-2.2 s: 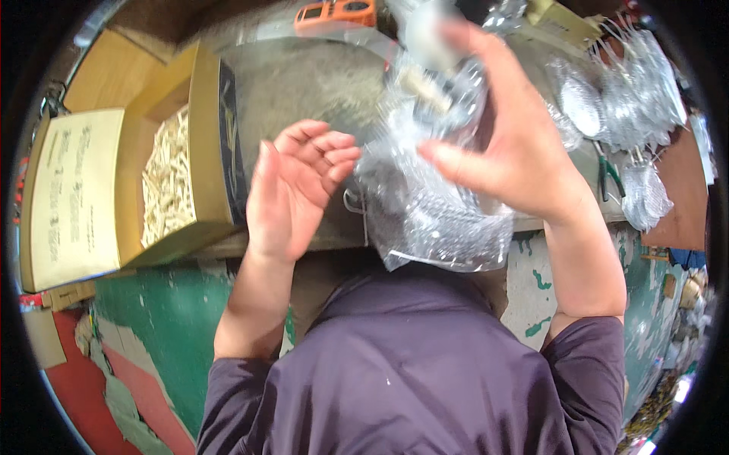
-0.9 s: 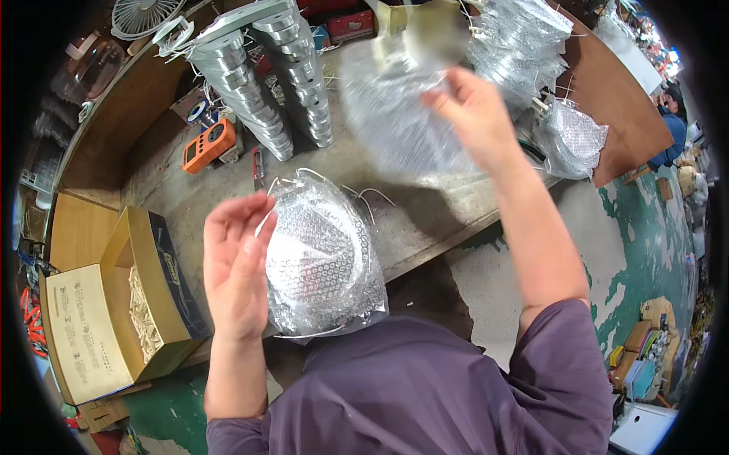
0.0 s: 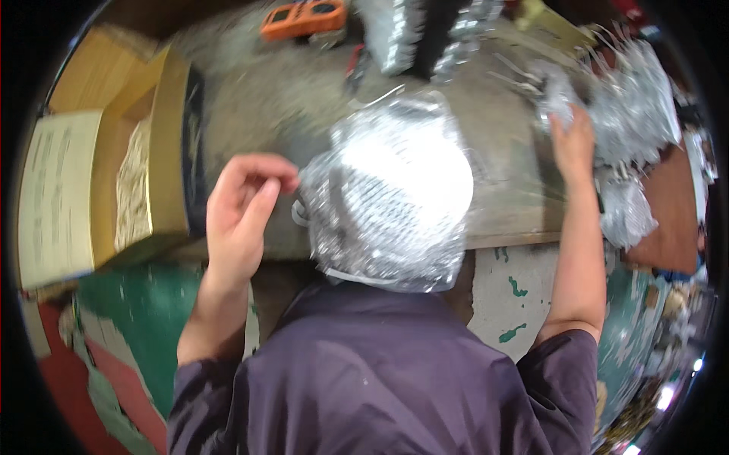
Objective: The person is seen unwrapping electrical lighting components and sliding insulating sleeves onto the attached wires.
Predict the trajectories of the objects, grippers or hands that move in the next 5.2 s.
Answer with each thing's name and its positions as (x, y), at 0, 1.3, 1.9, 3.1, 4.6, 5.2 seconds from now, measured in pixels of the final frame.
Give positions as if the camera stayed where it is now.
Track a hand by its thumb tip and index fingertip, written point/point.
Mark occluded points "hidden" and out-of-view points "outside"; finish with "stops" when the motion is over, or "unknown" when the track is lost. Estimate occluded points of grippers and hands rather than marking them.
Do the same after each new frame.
bubble-wrapped round component with wires: (558, 100) (528, 112) stops
bubble-wrapped round component with wires: (399, 182) (387, 185) (367, 175) (320, 213) (326, 205) (336, 198)
left hand: (269, 187)/(276, 171) (331, 251)/(340, 235) (321, 225)/(308, 202) (246, 191)/(262, 180) (197, 222)/(195, 211) (227, 221)/(220, 217)
right hand: (552, 114)/(573, 103) (441, 109)/(440, 107) (423, 134)/(417, 97) (341, 220)/(315, 205) (274, 210)/(274, 211) (278, 222)/(280, 219)

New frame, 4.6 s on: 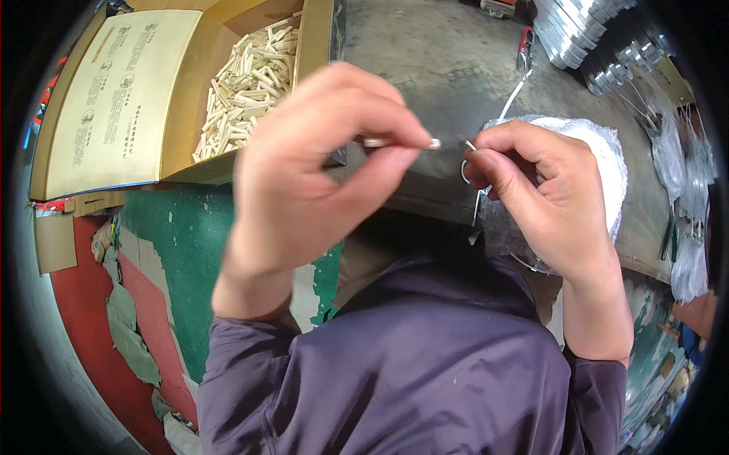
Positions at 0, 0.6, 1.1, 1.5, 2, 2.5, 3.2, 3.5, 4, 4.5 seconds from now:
bubble-wrapped round component with wires: (564, 176) (570, 173) (533, 183) (556, 177) (554, 173) (556, 171) (589, 165) (587, 171) (547, 170) (547, 169)
cream insulating sleeve: (408, 143) (412, 141) (445, 157) (482, 184) (498, 192) (514, 191) (498, 192) stops
cream insulating sleeve: hidden (382, 153) (406, 158) (435, 177) (448, 183) (461, 189) (407, 95) (379, 84) (466, 109) (471, 152)
left hand: (386, 136)/(403, 119) (434, 149)/(421, 141) (464, 174)/(459, 154) (470, 187)/(473, 177) (489, 203)/(494, 192) (488, 198)/(484, 184) (444, 102)/(412, 56) (408, 89)/(375, 53) (479, 125)/(476, 93) (476, 158)/(474, 146)
right hand: (487, 157)/(479, 158) (480, 173)/(490, 170) (526, 162)/(534, 145) (543, 228)/(551, 177) (547, 224)/(550, 175) (535, 220)/(554, 152) (480, 129)/(477, 123) (474, 127)/(489, 126) (543, 160)/(551, 126) (537, 219)/(560, 156)

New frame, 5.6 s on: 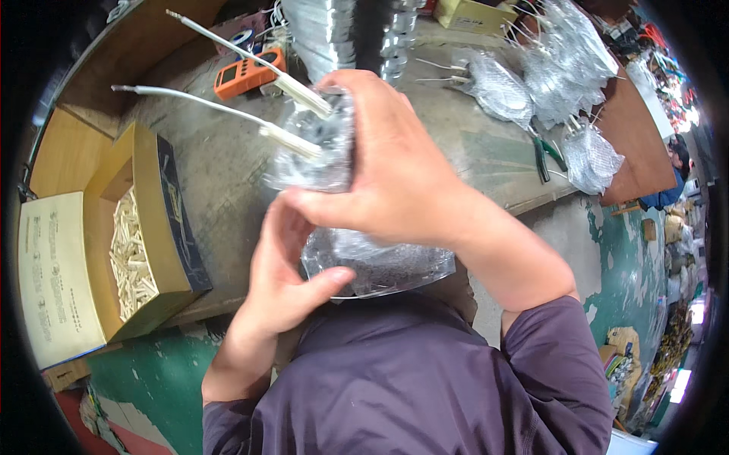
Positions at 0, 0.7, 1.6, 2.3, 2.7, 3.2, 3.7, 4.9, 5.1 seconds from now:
bubble-wrapped round component with wires: (336, 154) (427, 118) (503, 87) (497, 86) (441, 108) stops
bubble-wrapped round component with wires: (382, 262) (382, 262) (382, 262) (382, 262) (382, 262) (380, 214) (374, 211) (387, 93) (353, 204)
cream insulating sleeve: (292, 141) hidden (464, 82) hidden hidden hidden hidden hidden hidden
cream insulating sleeve: (304, 96) hidden (462, 71) hidden hidden hidden hidden hidden hidden
left hand: (341, 259)/(303, 186) (265, 165)/(267, 137) (264, 228)/(266, 219) (196, 242)/(190, 231) (155, 264)/(156, 244) (126, 237)/(125, 221) (160, 297)/(157, 276) (276, 262)/(287, 245) (268, 261)/(275, 241)
right hand: (300, 202)/(316, 90) (462, 112)/(446, 98) (497, 71)/(514, 65) (498, 83)/(501, 64) (396, 200)/(389, 168) (393, 167)/(375, 138) (443, 223)/(405, 193) (410, 73)/(394, 53) (351, 176)/(341, 165)

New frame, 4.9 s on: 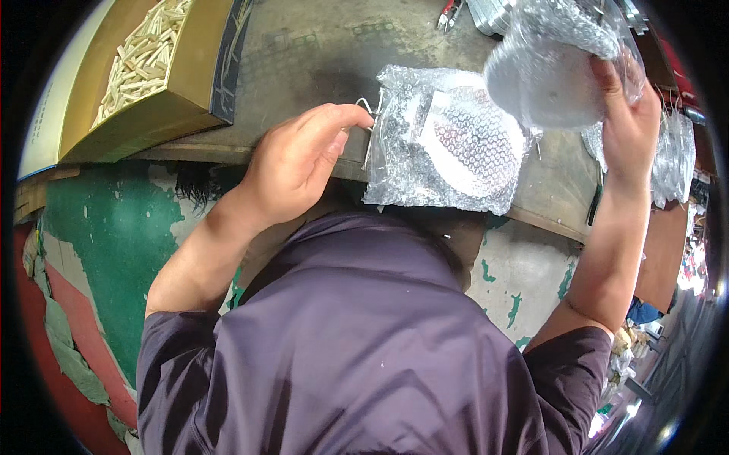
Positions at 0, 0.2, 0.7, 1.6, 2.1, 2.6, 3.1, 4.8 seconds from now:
bubble-wrapped round component with wires: (558, 63) (471, 124) (432, 107) (437, 107) (424, 102) (442, 97) (438, 97) (443, 119)
cream insulating sleeve: hidden hidden (334, 125) (304, 117) (286, 112) (264, 91) (237, 65) (343, 136)
left hand: (337, 134)/(360, 121) (328, 128)/(352, 110) (324, 141)/(351, 113) (344, 136)/(358, 128) (340, 113)/(339, 104) (270, 97)/(285, 92) (234, 62)/(253, 56) (343, 147)/(345, 135)
right hand: (591, 68)/(582, 42) (495, 99)/(478, 81) (450, 100)/(452, 64) (429, 193)/(438, 176) (423, 185)/(427, 163) (337, 127)/(335, 117) (322, 118)/(333, 112) (425, 179)/(423, 164)

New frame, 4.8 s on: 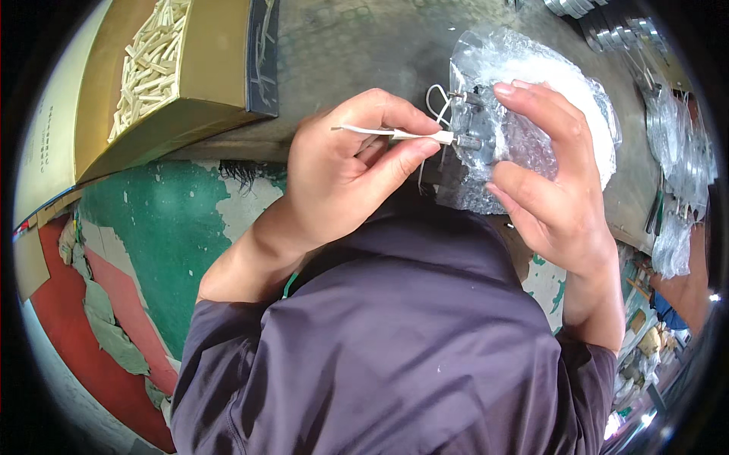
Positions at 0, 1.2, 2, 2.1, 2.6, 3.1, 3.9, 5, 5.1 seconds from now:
bubble-wrapped round component with wires: (533, 119) (533, 119) (569, 115) (568, 109) (609, 102) (607, 126) (557, 114) (529, 99) (531, 100)
cream insulating sleeve: (424, 136) (469, 141) (454, 138) stops
cream insulating sleeve: hidden hidden (289, 21) (293, 22) (351, 39) (347, 53) (418, 79) (462, 102) (458, 99)
left hand: (419, 144)/(422, 130) (442, 153)/(440, 136) (294, 30)/outside (303, 28)/outside (383, 53)/outside (375, 60)/outside (430, 81)/(425, 29) (456, 106)/(451, 91) (442, 99)/(435, 85)
right hand: (508, 187)/(512, 173) (495, 198)/(484, 183) (415, 76)/(430, 78) (414, 76)/(429, 82) (438, 81)/(433, 83) (422, 77)/(444, 65) (546, 121)/(567, 105) (522, 175)/(542, 144) (523, 175)/(541, 144)

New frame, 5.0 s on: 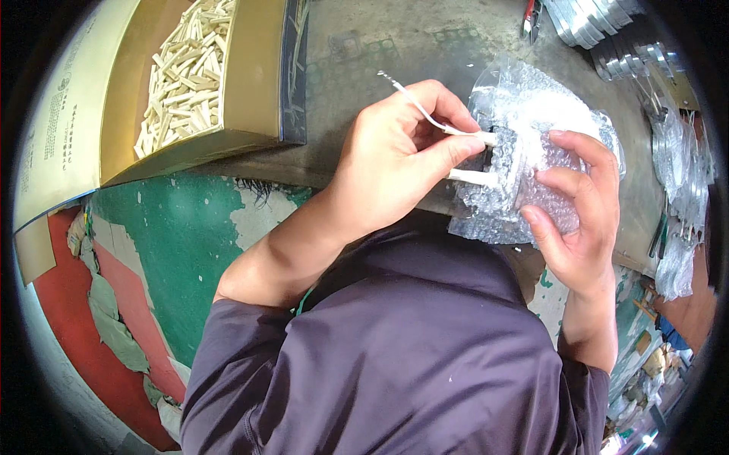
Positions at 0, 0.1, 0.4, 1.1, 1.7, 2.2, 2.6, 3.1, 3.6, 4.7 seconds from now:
bubble-wrapped round component with wires: (535, 148) (536, 147) (563, 165) (685, 228) (689, 156) (668, 141) (682, 173) stops
bubble-wrapped round component with wires: hidden hidden hidden (523, 164) (523, 164) (523, 164) (523, 164) (521, 162) (572, 204) (552, 144)
cream insulating sleeve: (473, 177) (473, 177) (478, 169) (637, 76) (638, 90) (638, 94) hidden hidden hidden hidden
cream insulating sleeve: (476, 138) (473, 136) (491, 130) (648, 88) (644, 88) (643, 88) hidden hidden hidden hidden
left hand: (471, 142)/(466, 127) (458, 135)/(452, 121) (472, 128)/(464, 120) (615, 187)/(607, 119) (429, 112)/(431, 60) (422, 147)/(436, 134) (432, 134)/(443, 124) (437, 139)/(453, 104) (544, 159)/(581, 111) (508, 195)/(513, 195)
right hand: (529, 206)/(548, 178) (529, 206)/(548, 179) (514, 204)/(534, 134) (652, 205)/(669, 128) unknown

